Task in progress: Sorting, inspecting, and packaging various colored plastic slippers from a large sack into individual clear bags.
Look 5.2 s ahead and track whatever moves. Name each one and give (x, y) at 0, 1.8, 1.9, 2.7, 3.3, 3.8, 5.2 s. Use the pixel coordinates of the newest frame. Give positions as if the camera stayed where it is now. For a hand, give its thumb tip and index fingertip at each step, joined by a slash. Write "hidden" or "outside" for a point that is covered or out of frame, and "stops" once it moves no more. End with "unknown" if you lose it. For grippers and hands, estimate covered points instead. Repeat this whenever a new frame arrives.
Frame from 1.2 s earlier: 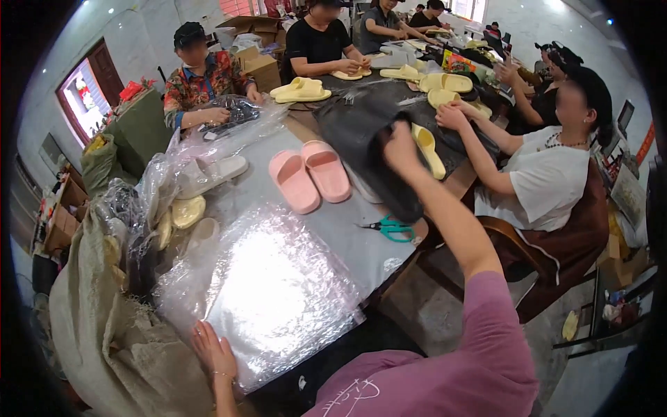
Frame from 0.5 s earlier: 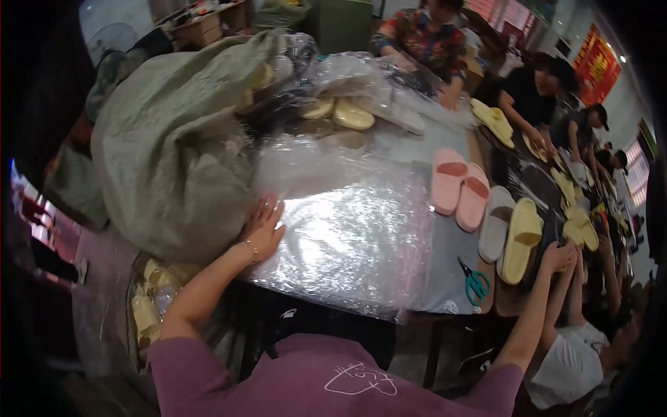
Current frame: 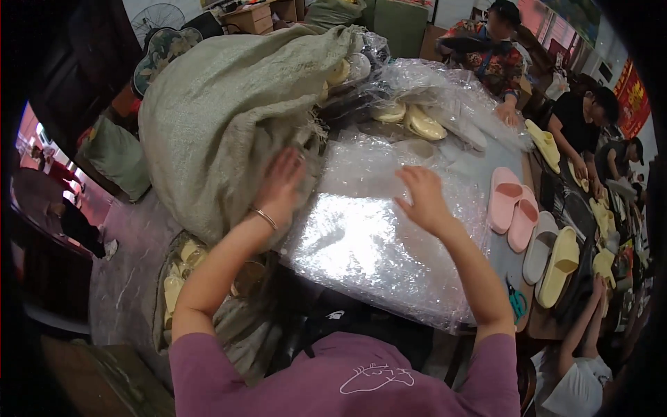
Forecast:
light gray slipper: hidden (497, 127) (494, 136) (406, 246) (396, 242) (544, 254) (440, 249)
light gray slipper: hidden (429, 82) (430, 84) (414, 200) (407, 196) (546, 210) (478, 226)
clear plastic bag: hidden (470, 105) (467, 115) (399, 234) (396, 235) (400, 234) (396, 238)
left hand: (298, 192)/(303, 162) (357, 251)/(359, 221) (356, 250)/(357, 221) (340, 212)/(335, 215) (334, 205)/(331, 213) (318, 206)/(311, 191) (366, 237)/(368, 205)
right hand: (401, 197)/(403, 171) (542, 74)/(537, 83) (548, 83)/(542, 92) (468, 253)/(457, 252) (409, 232)/(406, 213) (546, 257)/(551, 247) (458, 239)/(463, 230)

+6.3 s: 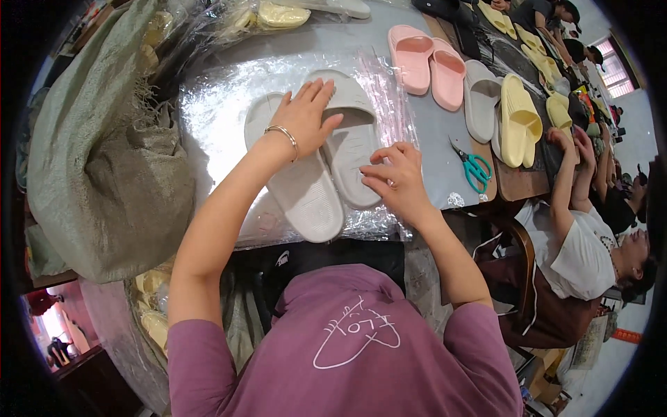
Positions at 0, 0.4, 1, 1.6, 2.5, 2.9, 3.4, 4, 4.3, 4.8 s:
teal-handled scissors: (472, 167) (472, 167) (472, 167) (469, 158) (389, 174) (395, 183) (381, 185) (455, 134) (454, 129) (474, 144)
left hand: (336, 114)/(328, 81) (329, 118)/(327, 89) (316, 112)/(322, 84) (294, 164)/(308, 150) (316, 163)/(316, 157) (316, 164)/(314, 162) (321, 167)/(321, 160) (294, 172)/(297, 167) (330, 195)/(331, 196) (423, 239)/(428, 239)
right hand: (369, 180)/(366, 171) (366, 176)/(368, 171) (455, 200)/(461, 195) (477, 178)/(478, 161) (400, 184)/(391, 169) (388, 198)/(403, 187) (370, 201)/(394, 190) (448, 146)/(454, 147) (443, 138)/(445, 137) (436, 262)/(426, 258)

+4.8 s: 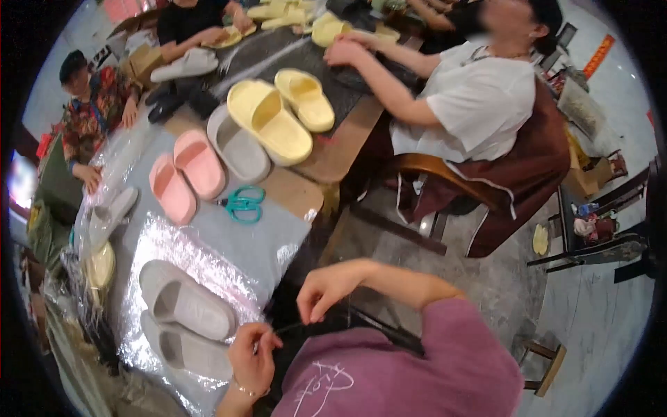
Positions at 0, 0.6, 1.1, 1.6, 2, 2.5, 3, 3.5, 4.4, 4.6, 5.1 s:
light gray slipper: (188, 349) (194, 350) (195, 342) (200, 337) (173, 333) (124, 312) (135, 322) (159, 323) (321, 72) (330, 87) (316, 89)
light gray slipper: (188, 300) (188, 300) (188, 300) (197, 301) (161, 280) (161, 263) (168, 260) (175, 261) (294, 50) (304, 70) (291, 72)
left hand: (264, 333)/(265, 331) (178, 340)/(161, 323) (177, 343)/(150, 327) (178, 343)/(154, 330) (147, 333)/(122, 330) (144, 324)/(111, 337) (150, 347)/(111, 351) (135, 339)/(137, 326) (197, 348)/(172, 333) (199, 345)/(175, 331) (175, 333)/(150, 321)
right hand: (312, 321)/(306, 321) (320, 219)/(323, 215) (248, 304)/(241, 293) (169, 295)/(143, 280) (145, 251)/(158, 175) (160, 252)/(184, 187) (166, 253)/(178, 194) (176, 283)/(173, 218) (352, 75)/(348, 67) (358, 81)/(356, 76) (183, 170)/(161, 151)

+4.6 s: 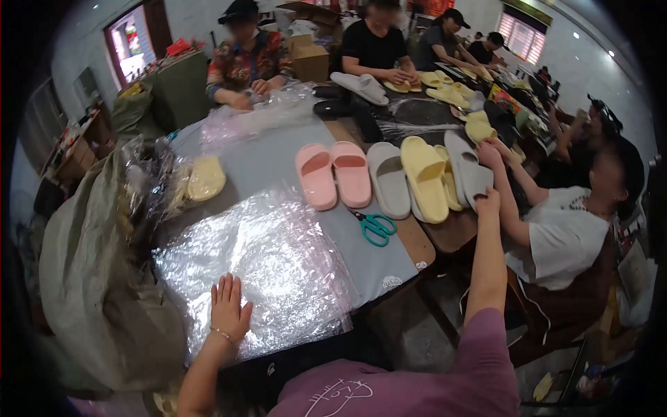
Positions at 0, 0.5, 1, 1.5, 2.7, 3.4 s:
light gray slipper: (472, 177) (469, 175) (464, 172) (455, 167) (455, 167) hidden
yellow slippers in a clear bag: (199, 180) (199, 180) (199, 180) (197, 179) (240, 212) (247, 274)
left hand: (253, 303)/(239, 277) (240, 279)/(225, 253) (201, 220)/(194, 200) (205, 200)/(206, 175) (164, 239)/(182, 225) (227, 309)/(211, 289)
right hand: (493, 185)/(492, 179) (369, 172)/(362, 145) (327, 221)/(316, 203) (341, 291)/(336, 278) (342, 243)/(340, 218) (329, 230)/(326, 227)

